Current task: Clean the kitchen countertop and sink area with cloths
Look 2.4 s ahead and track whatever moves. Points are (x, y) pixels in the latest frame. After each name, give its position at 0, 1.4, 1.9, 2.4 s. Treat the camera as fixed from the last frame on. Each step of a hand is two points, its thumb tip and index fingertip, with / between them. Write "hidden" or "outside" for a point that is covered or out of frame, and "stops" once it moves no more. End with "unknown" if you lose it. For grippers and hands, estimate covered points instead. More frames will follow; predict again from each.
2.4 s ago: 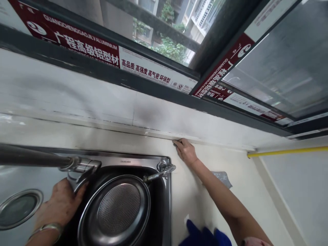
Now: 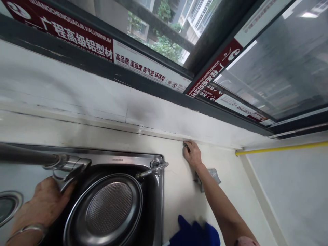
small dark scrubbing tool: (186, 145) (157, 139) (174, 141) (172, 142)
right hand: (186, 148)/(184, 143) (155, 138)/(155, 139) (172, 140)/(174, 140) (172, 141)/(171, 142)

